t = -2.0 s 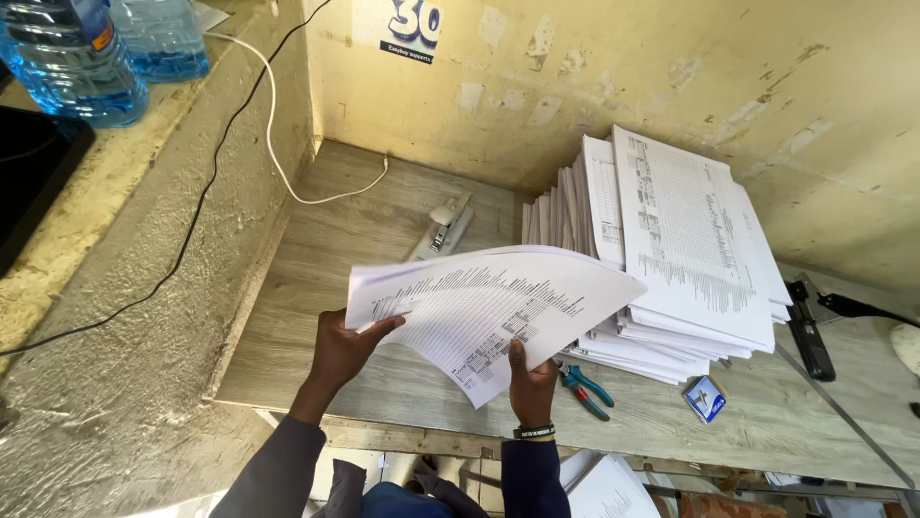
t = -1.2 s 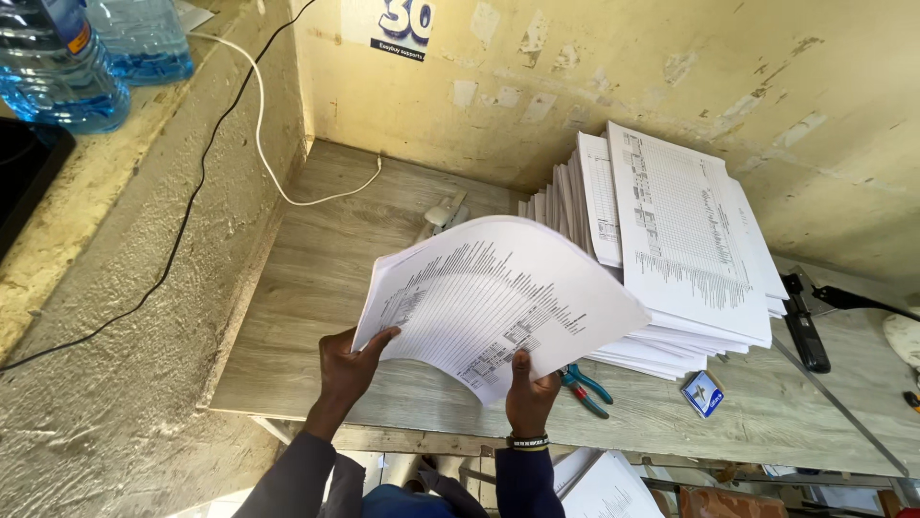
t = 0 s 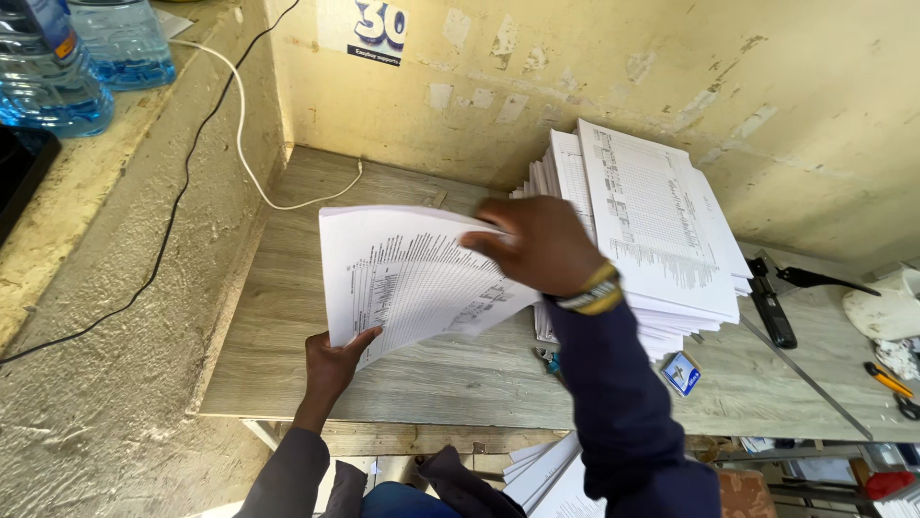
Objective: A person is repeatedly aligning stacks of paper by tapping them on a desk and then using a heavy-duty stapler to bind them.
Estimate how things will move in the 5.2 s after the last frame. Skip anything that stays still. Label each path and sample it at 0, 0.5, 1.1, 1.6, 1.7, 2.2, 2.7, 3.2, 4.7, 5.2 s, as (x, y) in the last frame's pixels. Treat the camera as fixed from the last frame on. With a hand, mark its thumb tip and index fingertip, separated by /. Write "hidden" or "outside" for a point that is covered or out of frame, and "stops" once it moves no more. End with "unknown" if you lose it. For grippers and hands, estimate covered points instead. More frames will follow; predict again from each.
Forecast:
sheaf of printed paper forms: (417, 276) (417, 263) (453, 298) (431, 319) (439, 314) (439, 321) (427, 318) (432, 329) (453, 285) (473, 268)
left hand: (381, 329)/(367, 343) (328, 322)/(243, 315) (337, 295)/(335, 297) (341, 306)/(329, 317) (345, 296)/(332, 311) (352, 325)/(342, 325) (346, 326)/(319, 339) (328, 308)/(333, 294) (400, 298)/(375, 318) (407, 281)/(383, 305)
right hand: (463, 236)/(480, 223) (508, 206)/(518, 210) (574, 313)/(561, 325) (563, 343)/(557, 332) (565, 336)/(559, 326) (548, 348)/(547, 336) (529, 348)/(532, 338) (526, 353)/(529, 334) (524, 328)/(515, 323) (530, 324)/(521, 323)

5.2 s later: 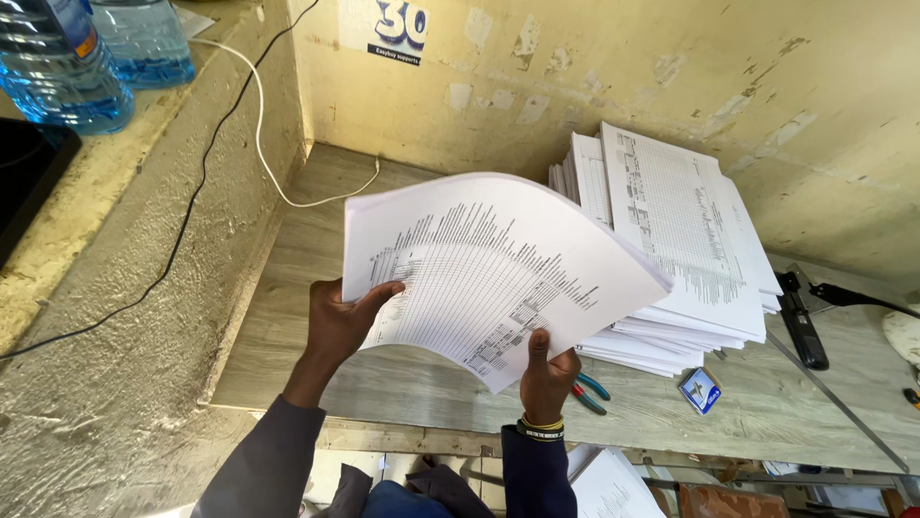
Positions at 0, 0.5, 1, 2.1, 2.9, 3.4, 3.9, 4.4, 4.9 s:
sheaf of printed paper forms: (482, 273) (470, 308) (472, 298) (441, 303) (440, 324) (444, 301) (441, 309) (433, 323) (440, 323)
left hand: (413, 285)/(387, 308) (394, 328)/(387, 323) (396, 323)/(388, 316) (387, 322)/(350, 311) (360, 314)/(329, 299) (350, 295)/(334, 300) (347, 312)/(339, 308) (347, 334)/(336, 327) (344, 294)/(335, 283)
right hand: (538, 332)/(530, 331) (503, 361)/(500, 354) (500, 356)/(495, 357) (473, 250)/(484, 243) (565, 348)/(558, 350) (571, 329)/(571, 321) (535, 347)/(552, 333) (518, 357)/(525, 344) (520, 359)/(529, 341)

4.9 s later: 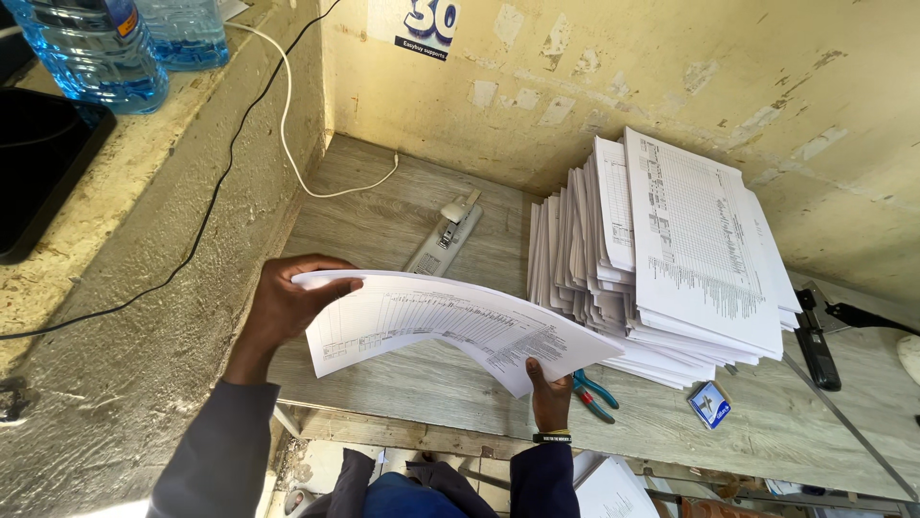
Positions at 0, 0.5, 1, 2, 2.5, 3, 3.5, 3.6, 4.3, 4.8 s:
sheaf of printed paper forms: (453, 319) (470, 328) (478, 301) (481, 284) (492, 307) (501, 282) (495, 318) (492, 321) (481, 301) (468, 291)
left hand: (362, 285)/(353, 274) (432, 302)/(434, 295) (480, 281)/(481, 284) (410, 299)/(390, 322) (407, 327)/(391, 324) (430, 292)/(404, 309) (411, 322)/(403, 307) (408, 319)/(402, 298) (488, 254)/(497, 249) (524, 260)/(519, 232)
right hand: (530, 360)/(540, 343) (531, 359)/(537, 344) (558, 354)/(574, 325) (517, 336)/(510, 338) (513, 345)/(505, 353) (524, 340)/(516, 343) (505, 348)/(498, 355) (505, 349)/(498, 356) (499, 353)/(494, 340) (518, 369)/(512, 364)

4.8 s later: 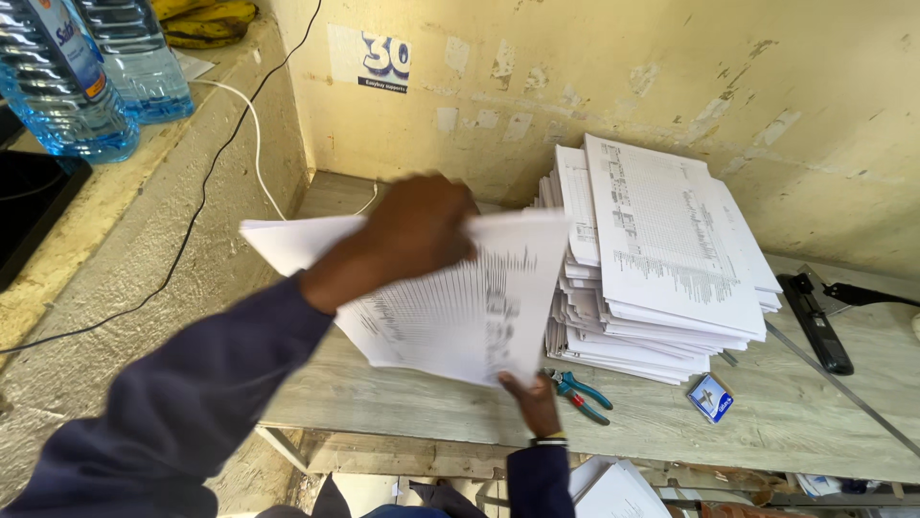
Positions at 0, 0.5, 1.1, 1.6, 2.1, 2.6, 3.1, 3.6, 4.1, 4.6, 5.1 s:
sheaf of printed paper forms: (438, 299) (417, 309) (418, 333) (418, 332) (428, 307) (423, 321) (425, 323) (417, 329) (393, 308) (454, 264) (464, 295)
left hand: (473, 259)/(467, 234) (317, 287)/(301, 297) (330, 322)/(311, 334) (335, 328)/(320, 317) (339, 298)/(321, 291) (341, 321)/(326, 311) (337, 329)/(320, 328) (339, 328)/(327, 330) (304, 295)/(249, 283) (378, 275)/(367, 302) (402, 315)/(386, 326)
right hand: (503, 376)/(498, 372) (537, 337)/(532, 332) (526, 356)/(529, 343) (519, 360)/(534, 340) (531, 333)/(551, 319) (514, 352)/(521, 340) (512, 353)/(518, 346) (502, 308)/(508, 293) (432, 281)/(420, 269) (533, 300)/(527, 322) (513, 335)/(508, 347)

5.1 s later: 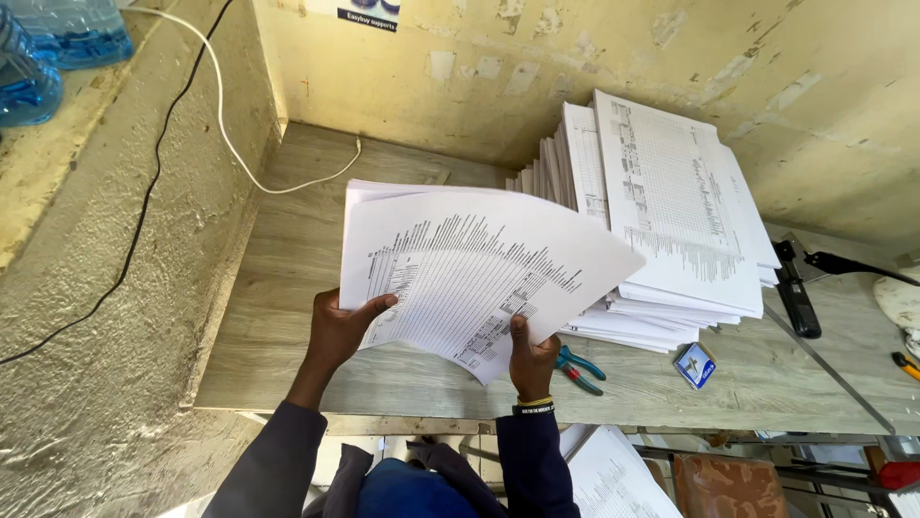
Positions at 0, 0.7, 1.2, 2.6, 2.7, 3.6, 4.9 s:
sheaf of printed paper forms: (467, 273) (468, 287) (480, 261) (454, 281) (457, 278) (412, 328) (352, 349)
left hand: (402, 297)/(384, 309) (390, 324)/(374, 330) (398, 296)/(385, 305) (460, 248)/(457, 227) (451, 238)/(458, 221) (338, 339)/(307, 332) (317, 404)/(307, 440)
right hand: (517, 314)/(511, 325) (499, 325)/(497, 332) (506, 316)/(505, 318) (481, 330)/(477, 327) (481, 329)/(476, 329) (498, 291)/(522, 290) (455, 237)/(455, 234)

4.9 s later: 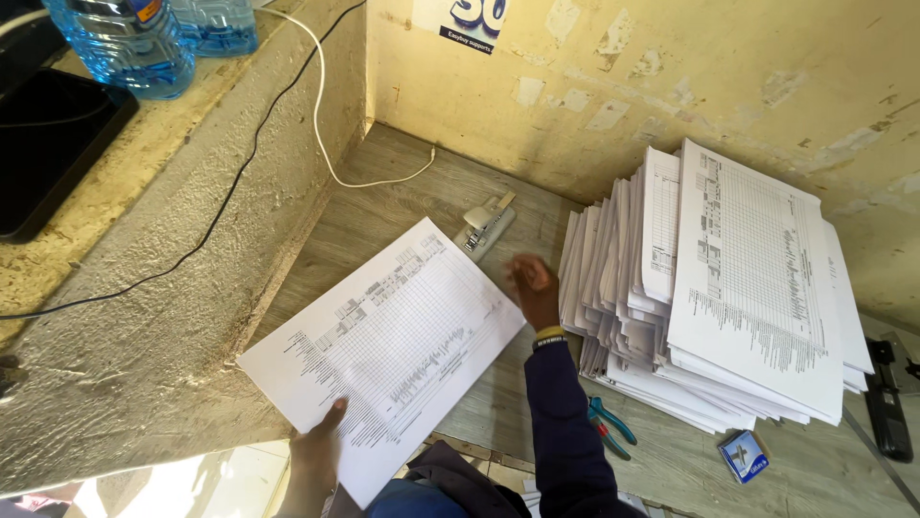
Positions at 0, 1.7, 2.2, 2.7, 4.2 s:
sheaf of printed paper forms: (388, 353) (376, 365) (371, 353) (389, 342) (380, 328)
left hand: (345, 400)/(328, 430) (321, 405)/(305, 422) (319, 387)/(274, 413) (341, 380)/(321, 393) (331, 365)/(306, 385)
right hand: (510, 266)/(510, 261) (518, 391)/(497, 393) (487, 367)/(478, 375) (502, 354)/(495, 359) (495, 334)/(486, 347)

